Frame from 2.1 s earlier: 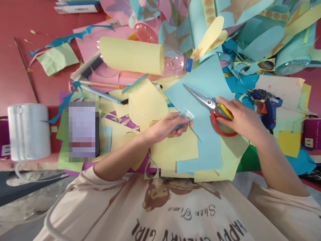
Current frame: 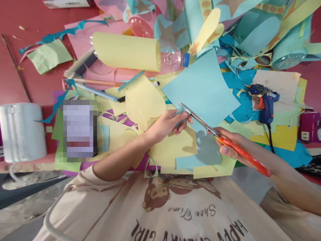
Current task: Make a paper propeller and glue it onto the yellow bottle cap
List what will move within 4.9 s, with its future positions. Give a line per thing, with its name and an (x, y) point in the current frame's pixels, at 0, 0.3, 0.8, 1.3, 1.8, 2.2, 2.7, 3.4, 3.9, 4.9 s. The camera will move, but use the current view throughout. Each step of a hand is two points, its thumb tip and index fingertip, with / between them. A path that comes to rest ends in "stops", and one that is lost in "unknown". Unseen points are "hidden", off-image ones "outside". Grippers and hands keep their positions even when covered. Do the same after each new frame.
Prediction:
red and yellow handled scissors: (217, 134) (217, 135) (216, 134) (216, 135) (215, 135) (216, 135) (211, 97) (211, 91) stops
small light blue paper strip: (182, 114) (182, 115) (180, 117) (179, 117) (178, 117) (178, 118) (179, 116) (176, 108) (183, 112) (180, 99)
left hand: (190, 113)/(189, 123) (189, 113)/(190, 124) (186, 112)/(189, 124) (184, 111)/(187, 125) (182, 111)/(186, 125) (183, 111)/(186, 126) (184, 107)/(189, 119) (175, 97)/(187, 98) (191, 113)/(193, 115) (178, 104)/(165, 92)
right hand: (216, 148)/(209, 141) (217, 148)/(209, 140) (215, 148)/(208, 139) (216, 148)/(207, 138) (212, 147)/(207, 139) (210, 145)/(207, 138) (211, 108)/(213, 97) (199, 94)/(201, 111) (186, 119)/(190, 118) (196, 107)/(187, 106)

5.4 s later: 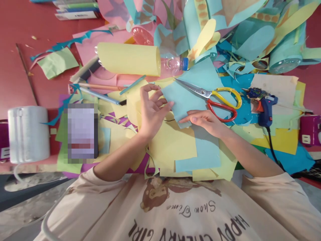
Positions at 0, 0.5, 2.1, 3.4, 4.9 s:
red and yellow handled scissors: (210, 95) (210, 95) (209, 95) (249, 123) (224, 124)
small light blue paper strip: (179, 104) (181, 104) (183, 119) (185, 128) (189, 130)
left hand: (175, 102)/(160, 91) (180, 108)/(179, 101) (181, 117)/(185, 97) (183, 121)/(189, 99) (186, 128)/(198, 109)
right hand: (189, 118)/(180, 126) (192, 117)/(192, 123) (224, 104)/(220, 112) (244, 137)/(245, 122) (221, 136)/(219, 123)

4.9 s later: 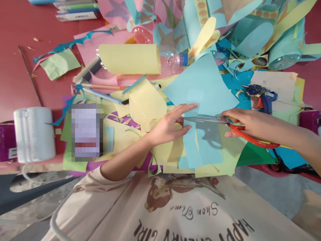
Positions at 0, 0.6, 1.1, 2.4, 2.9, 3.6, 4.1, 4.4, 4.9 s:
red and yellow handled scissors: (225, 120) (225, 121) (225, 121) (225, 105) stops
small light blue paper strip: (191, 127) (191, 127) (191, 127) (187, 119) (186, 108) (185, 116) (186, 111) stops
left hand: (188, 125)/(200, 106) (188, 125)/(200, 107) (188, 125)/(199, 106) (182, 114)/(185, 91) (176, 103)/(183, 94) (173, 121)/(178, 115) (177, 116)/(183, 112) (177, 119)/(184, 116) (179, 121)/(188, 115)
right hand: (222, 132)/(220, 120) (222, 132)/(220, 119) (223, 133)/(220, 119) (214, 124)/(209, 115) (194, 116)/(199, 120) (193, 121)/(187, 116) (194, 114)/(193, 108) (195, 117)/(192, 116) (194, 117)/(188, 113)

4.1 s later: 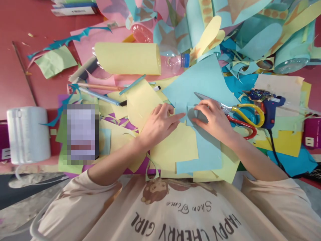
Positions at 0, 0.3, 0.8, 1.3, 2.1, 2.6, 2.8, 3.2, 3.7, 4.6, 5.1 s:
left hand: (177, 119)/(183, 115) (177, 122)/(184, 119) (179, 125)/(188, 118) (178, 125)/(188, 120) (180, 127)/(189, 120) (180, 127)/(189, 120) (180, 127)/(188, 120) (180, 127)/(188, 120) (180, 128)/(189, 120) (181, 126)/(188, 120) (183, 129)/(191, 119)
right hand: (195, 117)/(193, 111) (196, 120)/(192, 119) (194, 121)/(188, 116) (200, 125)/(190, 125) (200, 127)/(190, 125) (200, 127)/(190, 125) (199, 127)/(191, 126) (199, 128)/(190, 126) (199, 127)/(191, 126) (201, 127)/(191, 125) (209, 126)/(201, 132)

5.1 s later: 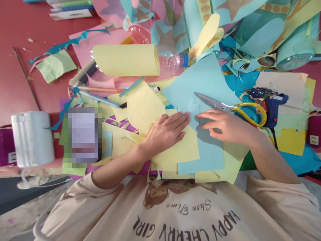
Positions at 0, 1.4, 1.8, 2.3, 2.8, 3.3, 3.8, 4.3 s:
white marker pen: (155, 90) (244, 80) (244, 77) (260, 59) (282, 45) (247, 92) (201, 110) (202, 111)
black marker cap: (123, 105) (221, 87) (229, 91) hidden hidden hidden (235, 92) (235, 92)
left hand: (183, 130)/(191, 120) (187, 138)/(190, 119) (189, 142)/(189, 119) (190, 142)/(189, 119) (190, 138)/(189, 120) (190, 133)/(189, 120) (188, 130)/(189, 120) (183, 126)/(190, 121)
right hand: (209, 126)/(202, 132) (261, 73)/(262, 63) (234, 83)/(233, 81) (252, 71)/(244, 80) (266, 64)/(254, 64) (235, 90)/(234, 84) (195, 119)/(192, 112) (195, 119)/(191, 113)

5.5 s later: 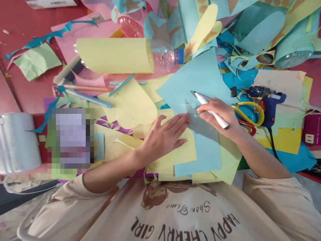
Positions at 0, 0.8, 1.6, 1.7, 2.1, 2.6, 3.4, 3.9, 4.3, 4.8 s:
white marker pen: (211, 110) (210, 113) (208, 113) (208, 113) (211, 112) (214, 111) (218, 111) (225, 108) (209, 112) (195, 116)
right hand: (200, 116)/(196, 112) (197, 113)/(196, 112) (196, 114)/(194, 112) (196, 113)/(194, 112) (197, 111)/(197, 110) (201, 109)/(202, 111) (202, 109)/(208, 114) (212, 101)/(211, 109) (200, 110)/(195, 109) (189, 118)/(185, 116)

